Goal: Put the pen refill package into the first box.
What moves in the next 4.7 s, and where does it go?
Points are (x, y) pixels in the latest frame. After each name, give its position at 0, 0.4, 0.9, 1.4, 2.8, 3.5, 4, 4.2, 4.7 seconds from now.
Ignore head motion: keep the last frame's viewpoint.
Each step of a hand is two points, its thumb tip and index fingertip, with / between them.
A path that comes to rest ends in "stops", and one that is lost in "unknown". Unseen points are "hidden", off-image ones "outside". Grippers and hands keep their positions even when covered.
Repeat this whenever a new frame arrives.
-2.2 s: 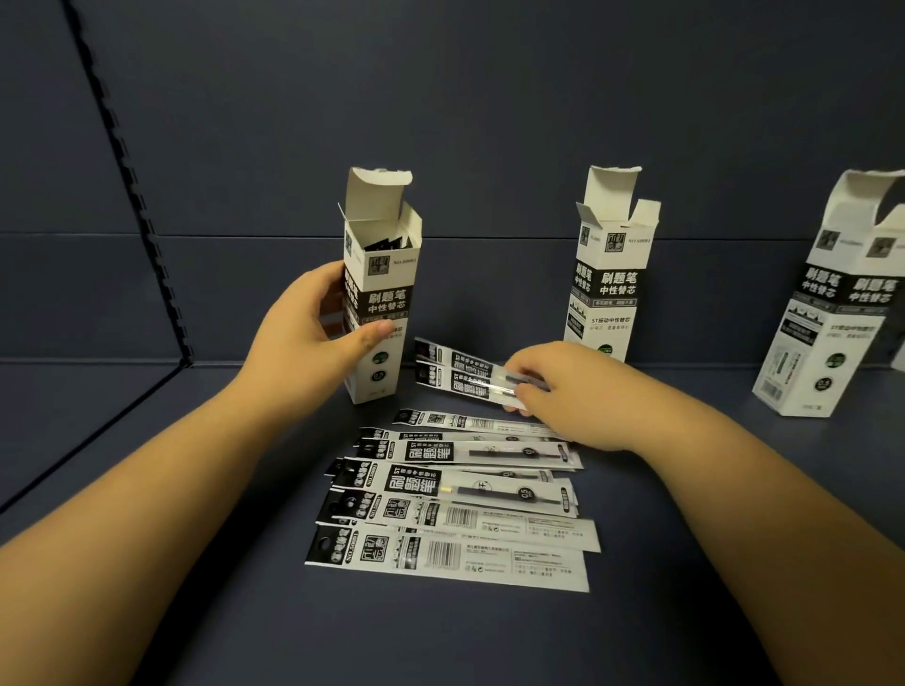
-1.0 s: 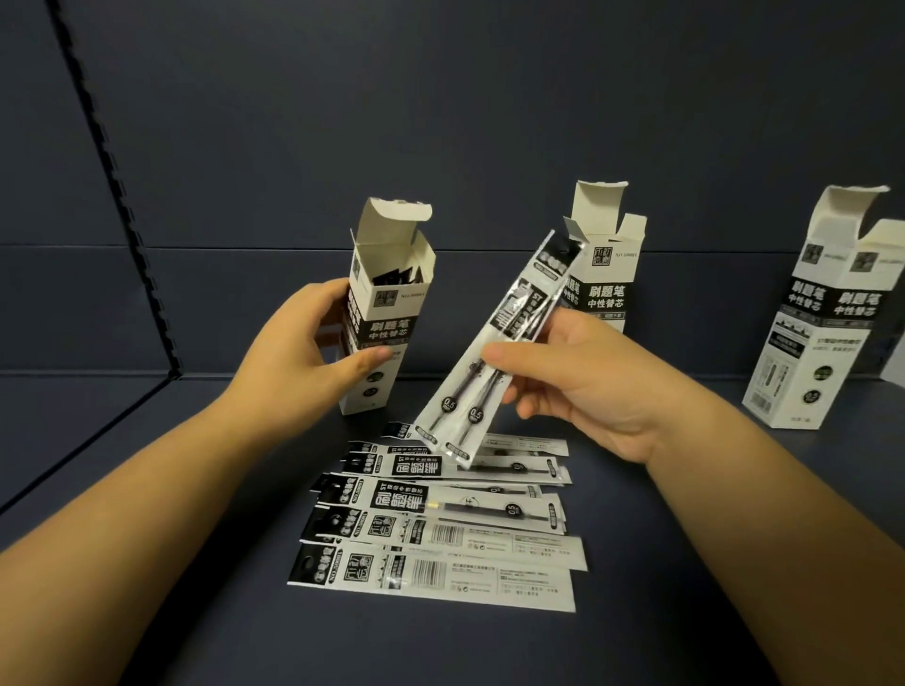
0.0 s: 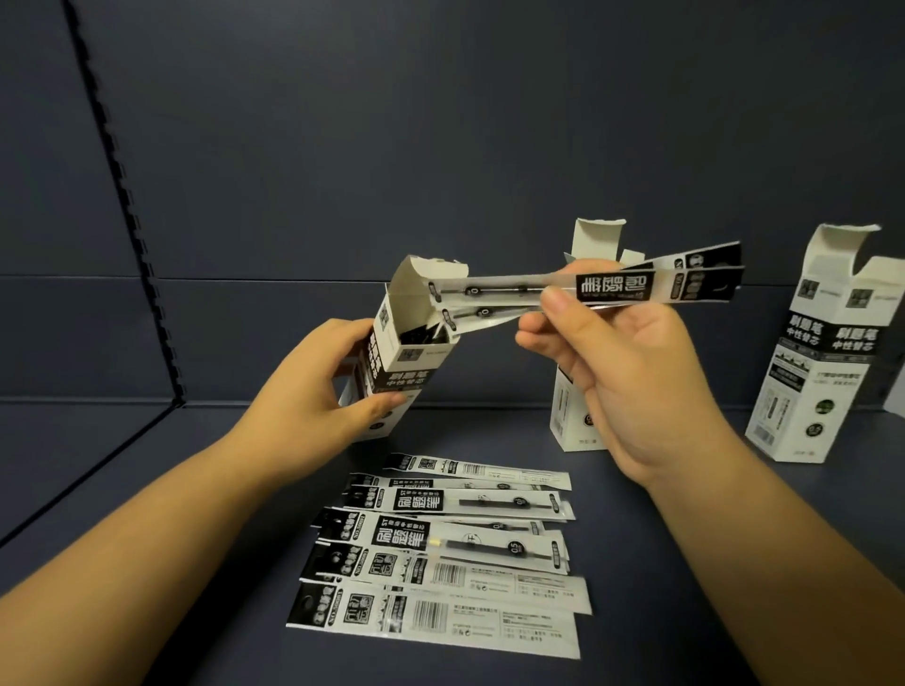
white and black refill box: (400, 359) (412, 365) (419, 371) (421, 370) (386, 353) (389, 355) (388, 353) (386, 351) (380, 349)
bunch of pen refill packets: (573, 290) (566, 302) (501, 340) (470, 360) hidden hidden hidden hidden hidden
bunch of pen refill packets: (452, 501) (452, 501) (452, 501) (452, 501) (459, 502) (465, 494) (468, 467) (475, 451) (500, 402)
left hand: (398, 395)/(396, 319) (405, 406)/(409, 330) (415, 418)/(424, 339) (418, 418)/(427, 338) (390, 380)/(376, 310) (391, 381)/(378, 311) (391, 381)/(377, 312) (382, 383)/(374, 313) (384, 377)/(369, 311)
right hand: (550, 298)/(545, 283) (529, 321)/(520, 306) (461, 369)/(477, 326) (480, 346)/(470, 340) (464, 509)/(451, 492) (473, 504)/(454, 492) (479, 477)/(469, 478) (484, 464)/(471, 463) (498, 424)/(474, 394)

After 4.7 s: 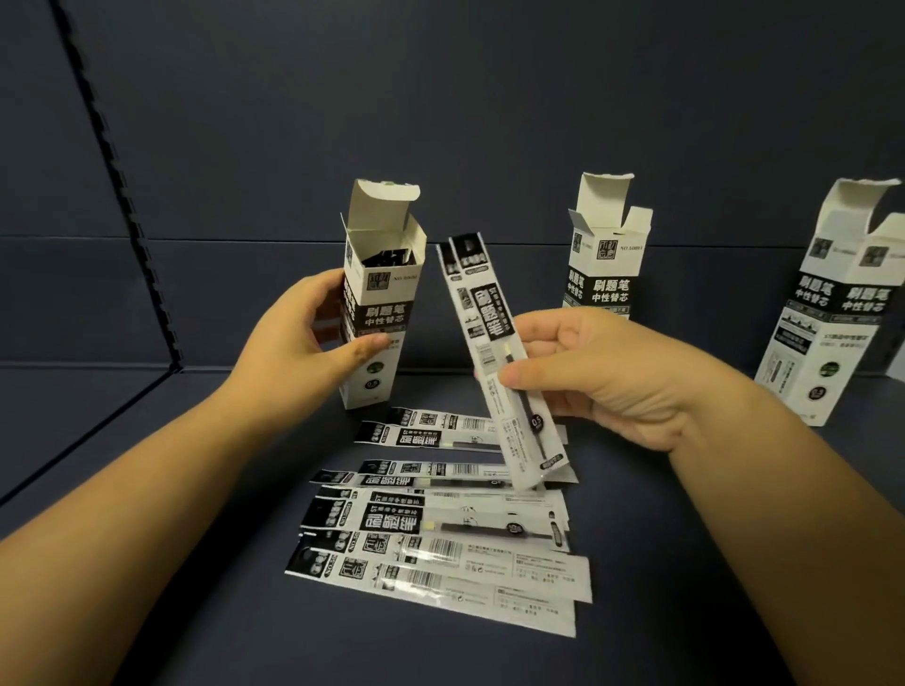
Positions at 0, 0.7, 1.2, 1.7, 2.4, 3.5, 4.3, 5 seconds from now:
white and black refill box: (378, 310) (388, 314) (405, 325) (422, 330) (428, 340) (407, 324) (380, 310) (364, 300)
bunch of pen refill packets: (501, 359) (527, 307) (562, 245) (620, 193) (522, 286) hidden hidden hidden
bunch of pen refill packets: (458, 431) (458, 431) (458, 431) (458, 431) (458, 431) (458, 431) (472, 433) (488, 367)
left hand: (382, 338)/(367, 270) (390, 346)/(377, 272) (401, 359)/(398, 279) (414, 381)/(425, 300) (425, 387)/(440, 305) (405, 357)/(401, 282) (386, 340)/(371, 270) (377, 325)/(356, 266)
right hand: (499, 382)/(474, 353) (513, 326)/(502, 308) (533, 277)/(530, 250) (563, 240)/(572, 212) (468, 315)/(474, 291) (510, 298)/(505, 290) (472, 438)/(461, 421) (496, 377)/(479, 365)

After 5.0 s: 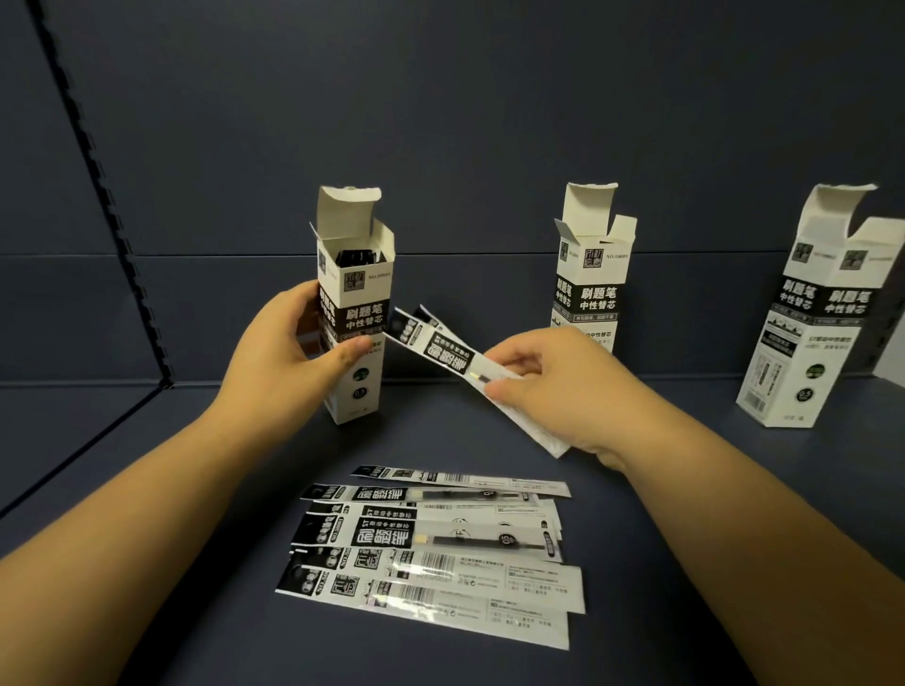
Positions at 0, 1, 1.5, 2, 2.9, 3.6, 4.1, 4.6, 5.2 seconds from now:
white and black refill box: (353, 313) (376, 325) (392, 332) (417, 346) (424, 350) (408, 337) (377, 323) (387, 327) (384, 327)
bunch of pen refill packets: (478, 378) (495, 324) (561, 259) (572, 250) (502, 317) hidden hidden hidden hidden
bunch of pen refill packets: (437, 488) (437, 488) (437, 488) (437, 488) (437, 488) (437, 488) (437, 488) (438, 479) (453, 449)
left hand: (367, 338)/(345, 279) (378, 357)/(365, 286) (385, 370)/(385, 292) (408, 397)/(424, 319) (418, 400)/(432, 320) (406, 380)/(410, 302) (378, 353)/(364, 282) (386, 361)/(377, 290) (385, 362)/(372, 288)
right hand: (486, 387)/(469, 376) (481, 342)/(469, 326) (527, 268)/(524, 257) (509, 278)/(508, 284) (458, 332)/(463, 310) (477, 310)/(468, 296) (449, 490)/(451, 457) (449, 485)/(444, 480) (484, 454)/(449, 456)

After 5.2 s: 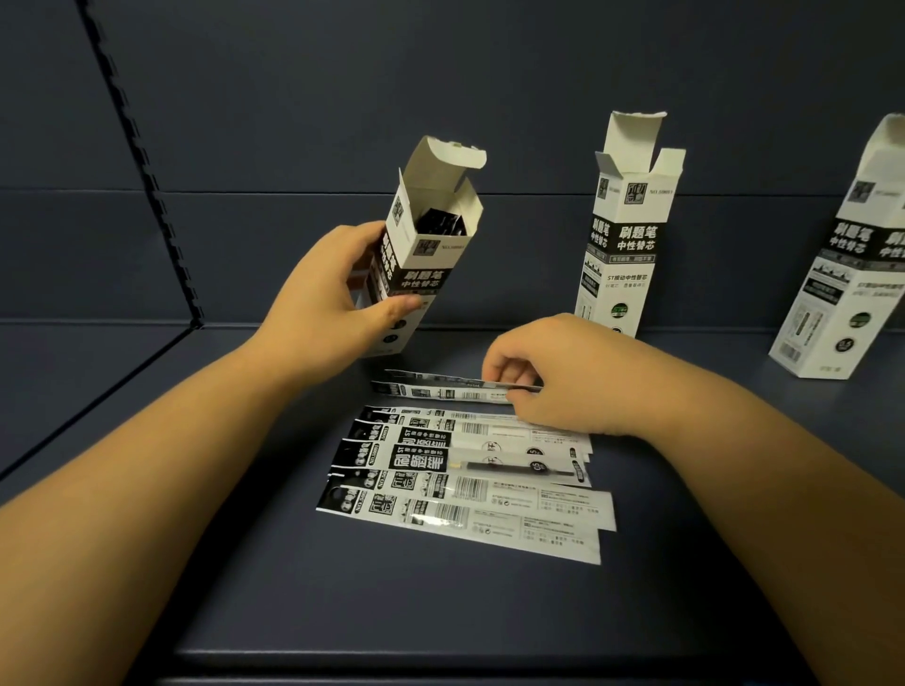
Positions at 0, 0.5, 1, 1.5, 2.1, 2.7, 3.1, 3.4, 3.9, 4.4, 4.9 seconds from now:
white and black refill box: (416, 263) (406, 257) (390, 255) (400, 261) (419, 266) (442, 274) (454, 288) stops
bunch of pen refill packets: (481, 389) (493, 358) (536, 278) (561, 261) (611, 187) (633, 169) (551, 245) (551, 223) (521, 267) (505, 268) (508, 280)
left hand: (416, 299)/(404, 223) (407, 292)/(392, 218) (397, 282)/(379, 210) (401, 291)/(389, 216) (413, 305)/(411, 223) (442, 326)/(455, 246) (444, 337)/(468, 257) stops
right hand: (514, 391)/(480, 392) (527, 370)/(539, 388) (522, 299)/(513, 296) (538, 263)/(531, 266) (576, 200)/(562, 184) (568, 194)/(575, 177) (501, 269)/(498, 253) (519, 229)/(547, 210) (490, 274)/(482, 262) (520, 243)/(507, 237) (513, 256)/(500, 260)

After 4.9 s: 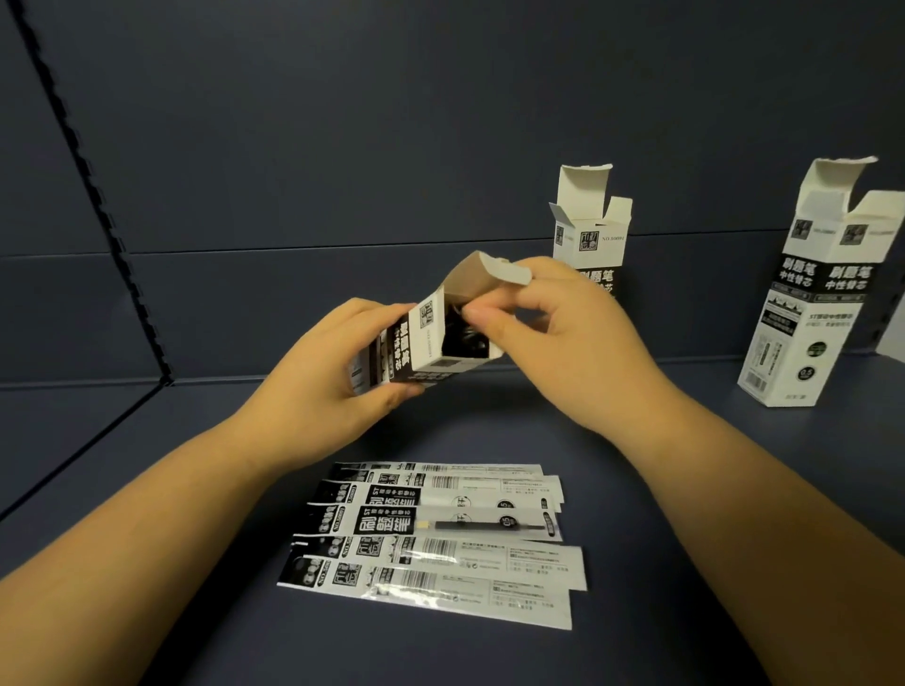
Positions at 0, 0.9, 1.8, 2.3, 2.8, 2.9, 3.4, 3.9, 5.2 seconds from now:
white and black refill box: (421, 339) (381, 321) (377, 315) (366, 310) (372, 313) (378, 317) (384, 324) (396, 322) (403, 322)
bunch of pen refill packets: (431, 519) (445, 494) (474, 436) (501, 363) (521, 320) (518, 314) (546, 263) (601, 217) (592, 236)
left hand: (414, 388)/(425, 307) (382, 355)/(369, 281) (377, 350)/(360, 277) (368, 339)/(352, 271) (374, 346)/(357, 273) (379, 349)/(364, 275) (381, 361)/(378, 280) (389, 371)/(395, 289) (398, 376)/(401, 294)
right hand: (471, 310)/(458, 315) (457, 493)/(456, 482) (505, 434)/(484, 445) (499, 379)/(494, 401) (500, 338)/(490, 327) (503, 333)/(493, 321) (509, 283)/(514, 275) (531, 241)/(549, 224) (516, 252)/(535, 236)

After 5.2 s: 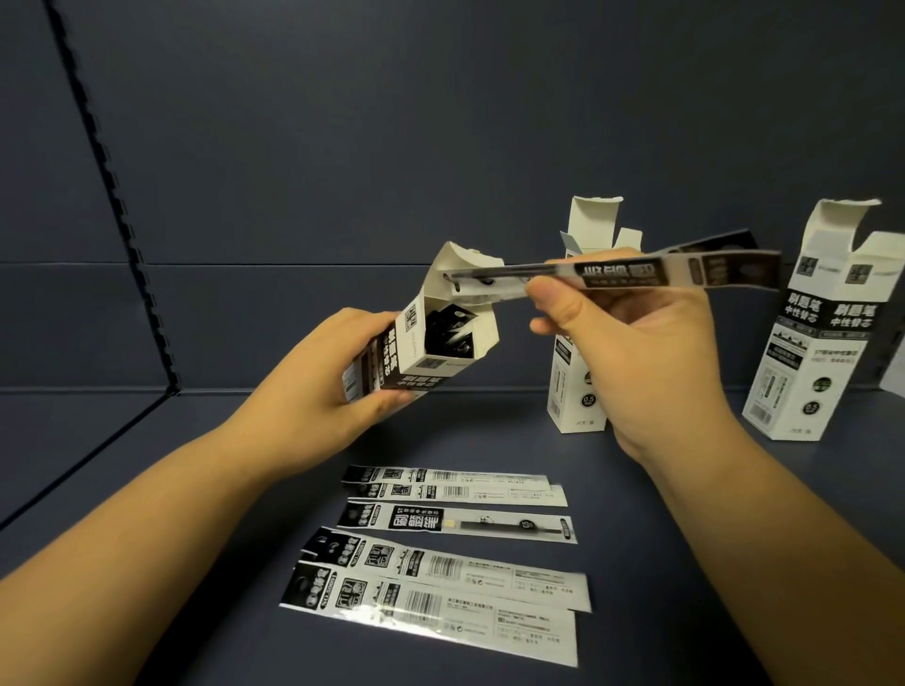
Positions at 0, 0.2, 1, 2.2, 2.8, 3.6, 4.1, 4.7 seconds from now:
white and black refill box: (414, 344) (415, 348) (425, 357) (442, 369) (442, 364) (437, 362) (442, 358) (438, 349)
bunch of pen refill packets: (608, 273) (607, 268) (578, 286) (506, 335) (490, 337) hidden hidden hidden
left hand: (407, 396)/(413, 316) (407, 399)/(417, 318) (414, 406)/(426, 325) (437, 418)/(455, 334) (440, 415)/(454, 334) (440, 414)/(449, 330) (438, 402)/(419, 284) (440, 384)/(419, 252)
right hand: (530, 282)/(550, 268) (529, 283)/(544, 273) (516, 307)/(513, 301) (485, 342)/(459, 339) (476, 334)/(443, 343) (480, 338)/(454, 352) (516, 303)/(522, 248) (466, 321)/(458, 263)

